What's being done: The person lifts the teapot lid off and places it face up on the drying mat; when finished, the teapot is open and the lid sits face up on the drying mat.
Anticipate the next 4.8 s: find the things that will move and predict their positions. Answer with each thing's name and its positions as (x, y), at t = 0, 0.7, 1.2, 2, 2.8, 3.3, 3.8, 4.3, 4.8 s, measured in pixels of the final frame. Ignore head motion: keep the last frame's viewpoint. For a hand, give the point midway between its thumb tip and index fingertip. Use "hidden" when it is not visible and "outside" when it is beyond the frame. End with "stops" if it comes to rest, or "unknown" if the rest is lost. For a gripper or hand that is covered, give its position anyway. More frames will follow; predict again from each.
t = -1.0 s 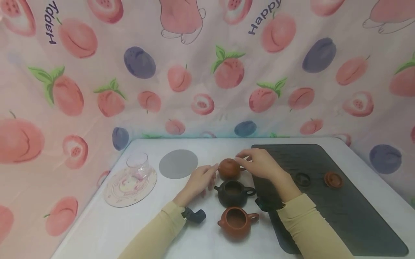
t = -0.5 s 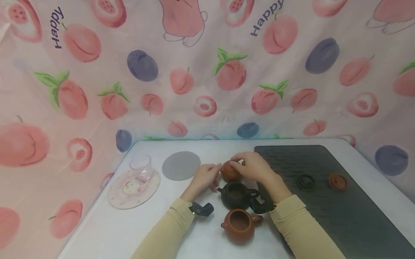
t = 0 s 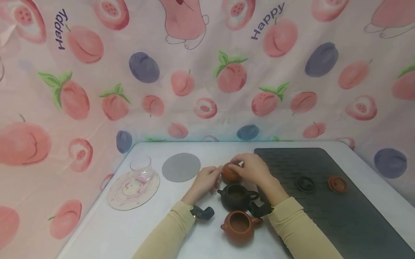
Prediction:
small brown clay teapot lid: (231, 168) (231, 168) (231, 166) (236, 159) (242, 148) (244, 146) (249, 148) (251, 150) (252, 151)
right hand: (230, 165) (231, 165) (233, 163) (238, 155) (244, 145) (246, 140) (243, 149) stops

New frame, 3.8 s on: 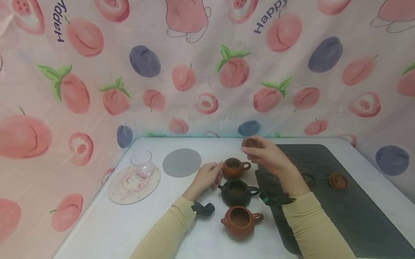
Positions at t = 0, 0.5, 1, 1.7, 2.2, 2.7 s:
small brown clay teapot lid: (250, 145) (252, 147) (254, 147) (261, 157) (269, 163) (272, 172)
right hand: (244, 145) (243, 148) (244, 149) (254, 165) (264, 171) (271, 176)

